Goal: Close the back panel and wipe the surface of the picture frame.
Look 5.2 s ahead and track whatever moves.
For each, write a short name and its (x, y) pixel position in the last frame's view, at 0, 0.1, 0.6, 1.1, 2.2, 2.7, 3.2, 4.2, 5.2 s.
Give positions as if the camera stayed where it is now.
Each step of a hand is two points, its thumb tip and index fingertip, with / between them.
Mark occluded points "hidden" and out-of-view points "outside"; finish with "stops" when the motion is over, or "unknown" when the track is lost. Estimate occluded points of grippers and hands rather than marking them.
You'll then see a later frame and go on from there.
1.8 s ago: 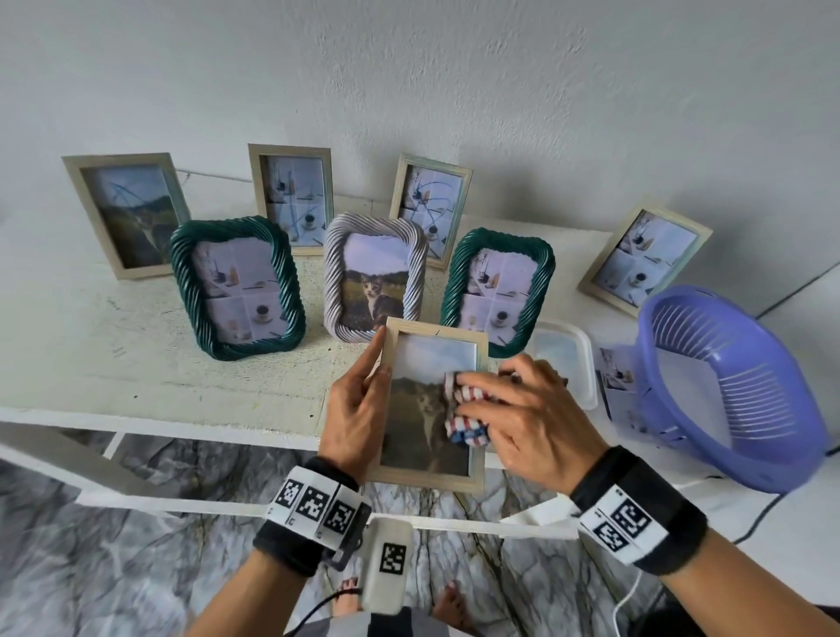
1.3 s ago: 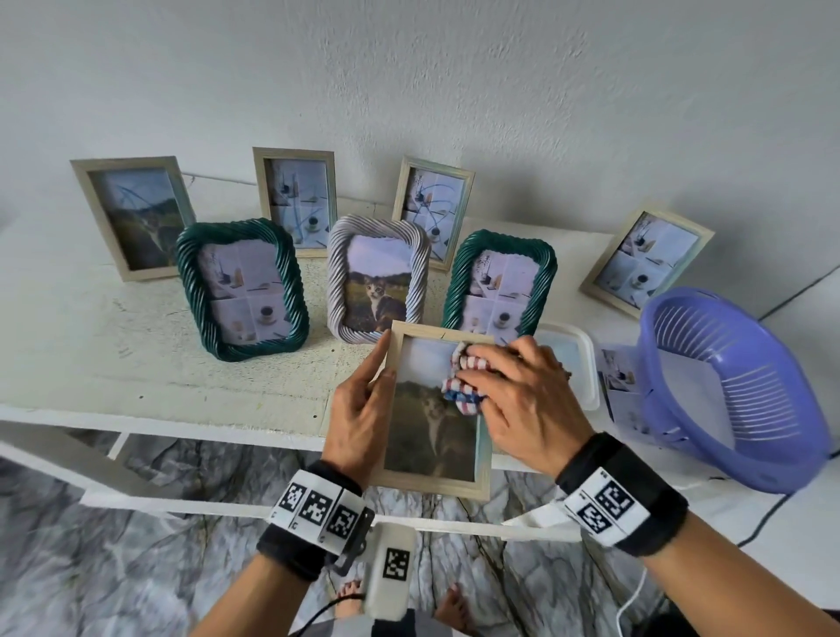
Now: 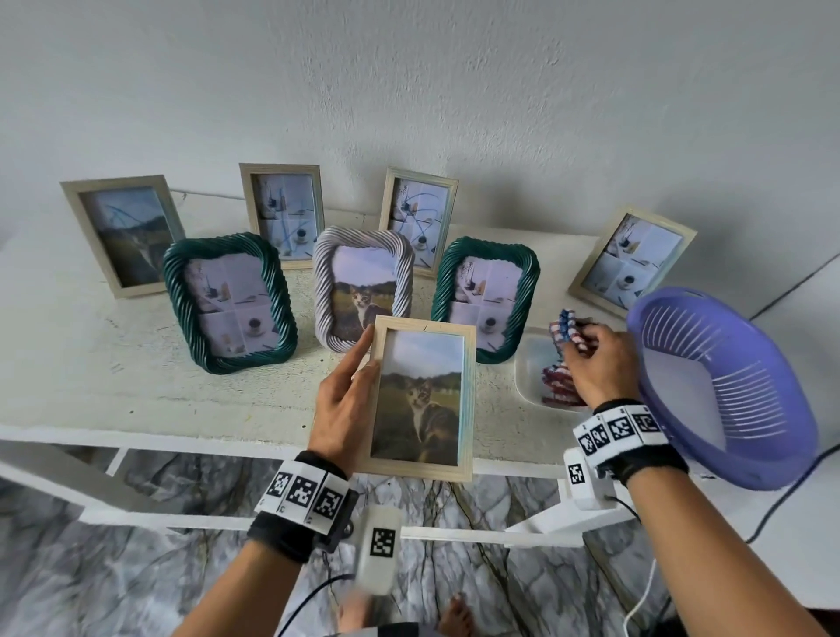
wooden picture frame with cat photo: (417, 398) (418, 399) (418, 401) (434, 395) (423, 364) (547, 184) (577, 146) (545, 220) (536, 235)
checkered cloth: (566, 361) (553, 369) (545, 364) (558, 370) stops
wooden picture frame with scribbled glass: (417, 221) (417, 221) (417, 221) (417, 221) (417, 221) (417, 221) (417, 221) (417, 221) (428, 177)
still-life collage photo: (417, 221) (417, 221) (417, 221) (417, 221) (417, 221) (417, 221) (417, 221) hidden (429, 173)
left hand: (373, 364)/(373, 328) (372, 364)/(372, 328) (371, 366)/(371, 330) (444, 403)/(397, 331) (422, 362)/(388, 298) (474, 111)/(508, 122) (557, 48)/(545, 111) (532, 137)/(509, 185) (390, 143)/(394, 150)
right hand: (563, 343)/(579, 337) (548, 346)/(563, 347) (534, 355)/(536, 354) (473, 381)/(467, 361) (479, 341)/(442, 358) (667, 116)/(565, 172) (628, 94)/(574, 167) (585, 182)/(564, 213) (460, 159)/(463, 172)

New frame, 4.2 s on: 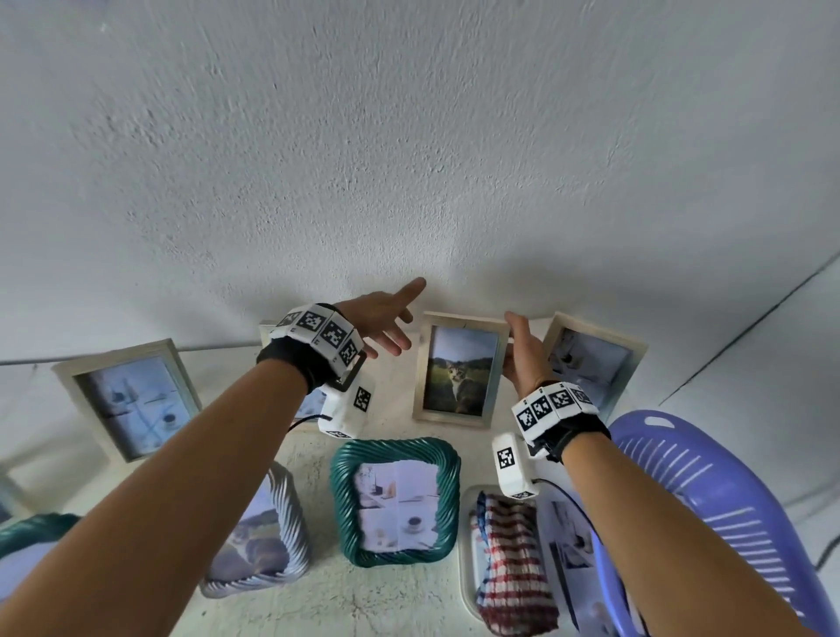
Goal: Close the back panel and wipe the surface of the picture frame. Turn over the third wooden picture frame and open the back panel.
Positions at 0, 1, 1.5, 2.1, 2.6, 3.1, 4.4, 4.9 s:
wooden picture frame with cat photo: (461, 370) (455, 391) stops
wooden picture frame with scribbled glass: (295, 387) (299, 354) (121, 386) outside outside outside outside outside
still-life collage photo: hidden (293, 356) (26, 428) outside hidden hidden hidden hidden
left hand: (424, 277)/(414, 323) (251, 305)/(260, 309) (39, 256)/(80, 257) outside/(227, 561) outside outside outside outside
right hand: (504, 308)/(489, 331) (345, 305)/(354, 316) (262, 299)/(278, 294) outside/(373, 598) outside outside outside/(397, 636) outside/(395, 636)

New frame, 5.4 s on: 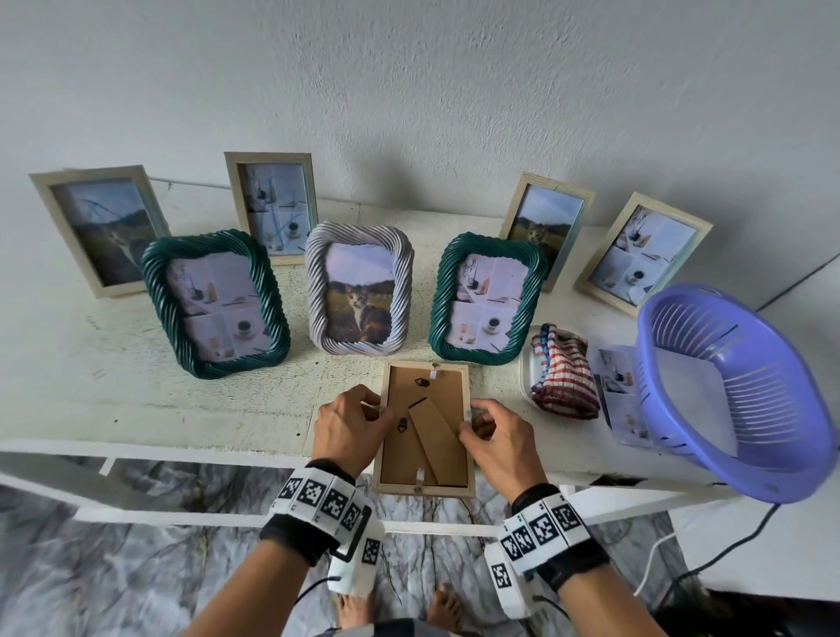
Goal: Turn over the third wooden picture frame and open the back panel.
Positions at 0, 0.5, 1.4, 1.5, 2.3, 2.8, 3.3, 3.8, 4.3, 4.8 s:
brown back panel with stand: (425, 428) (425, 432) (424, 439) (424, 439) (422, 437) (422, 436) (421, 436) (430, 428) (323, 421) (325, 425)
left hand: (388, 405)/(382, 407) (388, 413)/(379, 414) (387, 418)/(378, 417) (386, 418)/(377, 417) (388, 426)/(382, 406) (385, 427)/(381, 408) (381, 425)/(379, 406) (382, 405)/(384, 401) (293, 412)/(295, 402) (319, 407)/(311, 386)
right hand: (462, 424)/(467, 405) (435, 377)/(457, 370) (440, 371)/(457, 377) (440, 371)/(456, 374) (401, 516)/(414, 506) (402, 505)/(418, 497) (419, 447)/(453, 427) (429, 452)/(460, 444) (354, 440)/(362, 434) (368, 435)/(374, 419)

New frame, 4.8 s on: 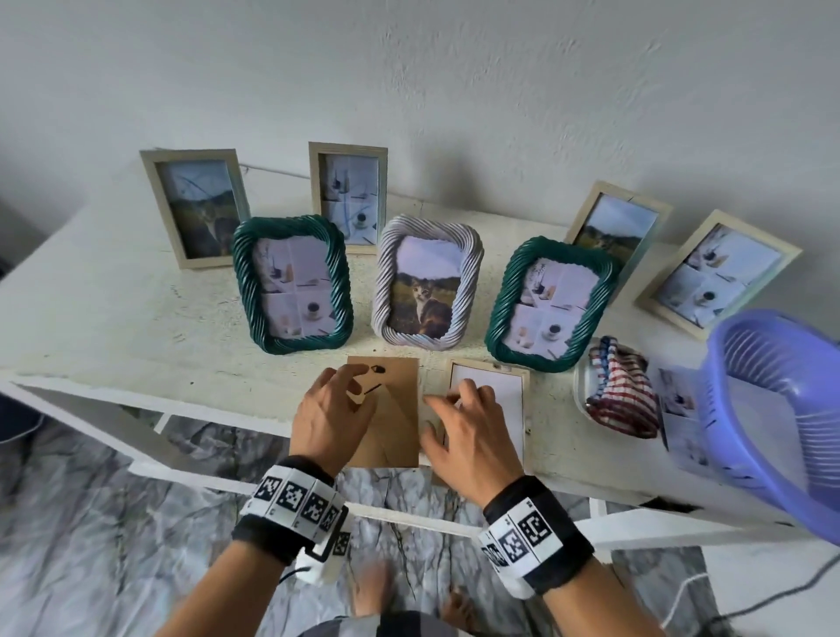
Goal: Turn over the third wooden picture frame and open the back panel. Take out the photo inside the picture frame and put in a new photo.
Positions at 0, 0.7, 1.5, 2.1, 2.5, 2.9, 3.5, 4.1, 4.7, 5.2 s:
still-life collage photo: (488, 418) (482, 424) (504, 402) (506, 397) (526, 402) (627, 391) (709, 439) (694, 424) stops
white-backed photo: (764, 433) (764, 433) (764, 433) (764, 433) (764, 433) (764, 433) (764, 433) (764, 433) (763, 432) (796, 407)
purple plastic basket: (790, 424) (790, 424) (790, 424) (790, 424) (790, 424) (831, 430) outside (816, 431) stops
left hand: (379, 393)/(371, 372) (444, 413)/(447, 391) (467, 386)/(467, 385) (484, 387)/(485, 379) (498, 380)/(507, 393) (599, 371)/(603, 384) (707, 403)/(686, 405) (718, 388)/(698, 372) (722, 390)/(701, 372) (725, 378)/(704, 366)
right hand: (426, 425)/(430, 411) (447, 471)/(487, 377) (470, 452)/(510, 362) (521, 417)/(518, 401) (570, 413)/(559, 397) (725, 428)/(729, 414) (751, 428)/(754, 412) (820, 369)/(811, 355) (726, 421)/(729, 375) (803, 354)/(773, 341)

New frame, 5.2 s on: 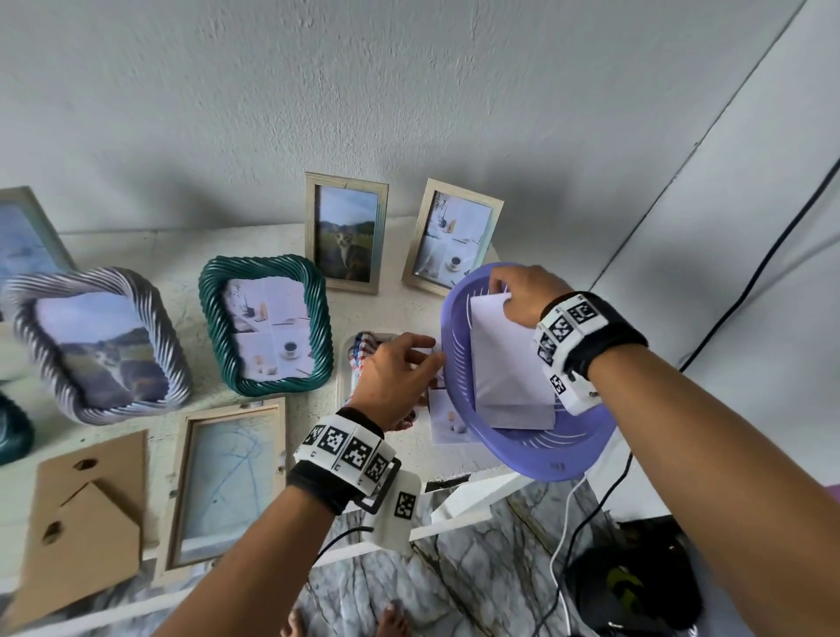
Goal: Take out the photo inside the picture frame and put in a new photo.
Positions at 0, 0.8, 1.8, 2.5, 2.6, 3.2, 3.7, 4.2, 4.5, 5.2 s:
brown back panel with stand: (80, 524) (80, 524) (80, 524) (80, 524) (88, 520) (82, 521) (160, 489) (238, 479) stops
white-backed photo: (509, 355) (139, 442) (123, 522) (47, 560) outside outside outside outside hidden hidden
left hand: (441, 350)/(434, 340) (188, 421)/(182, 411) (195, 501)/(178, 434) (125, 483)/(123, 467) (83, 496)/(77, 483) (36, 518)/(43, 514) (86, 485)/(113, 482) (166, 485)/(174, 472) (176, 496)/(172, 466) (210, 508)/(195, 457)
right hand: (515, 300)/(495, 293) (275, 382)/(268, 326) (266, 463)/(265, 398) (236, 471)/(236, 445) (178, 479)/(184, 458) (61, 520)/(95, 514) (212, 463)/(212, 429) (280, 459)/(265, 435) (270, 470)/(259, 456) (281, 470)/(275, 448)

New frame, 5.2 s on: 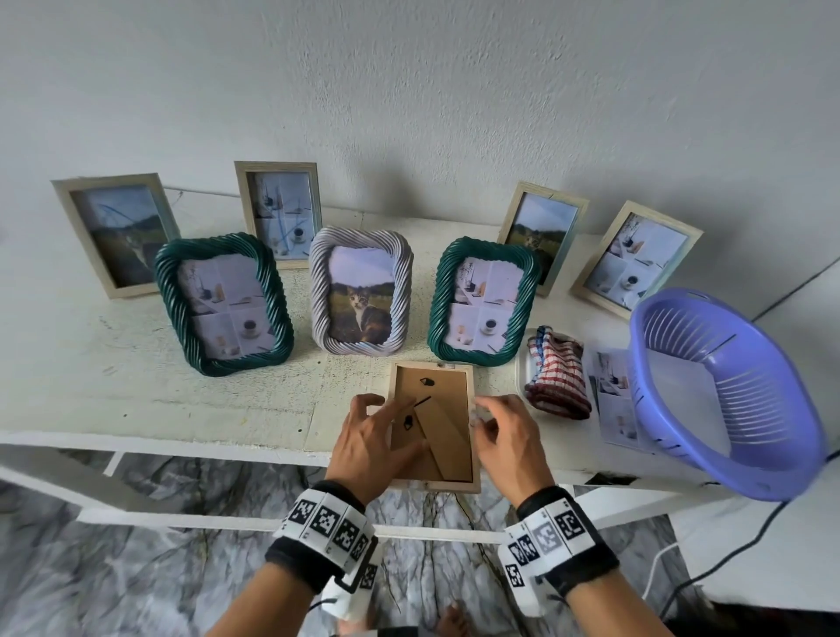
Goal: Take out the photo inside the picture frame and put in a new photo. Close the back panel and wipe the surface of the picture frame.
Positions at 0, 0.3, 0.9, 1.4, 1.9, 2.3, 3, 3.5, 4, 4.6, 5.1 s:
left hand: (422, 440)/(409, 396) (421, 444)/(408, 401) (420, 446)/(409, 402) (398, 418)/(387, 410) (394, 422)/(403, 417) (399, 423)/(400, 402) (401, 428)/(400, 403) (400, 429)/(399, 405) (400, 429)/(399, 405) (401, 426)/(400, 402) (398, 414)/(381, 374)
right hand: (476, 425)/(473, 405) (470, 424)/(473, 418) (477, 424)/(460, 422) (458, 432)/(463, 413) (458, 430)/(462, 410) (448, 379)/(453, 357) (452, 386)/(448, 369) (450, 393)/(439, 374) (411, 480)/(451, 391) (419, 461)/(450, 392) (454, 431)/(453, 408)

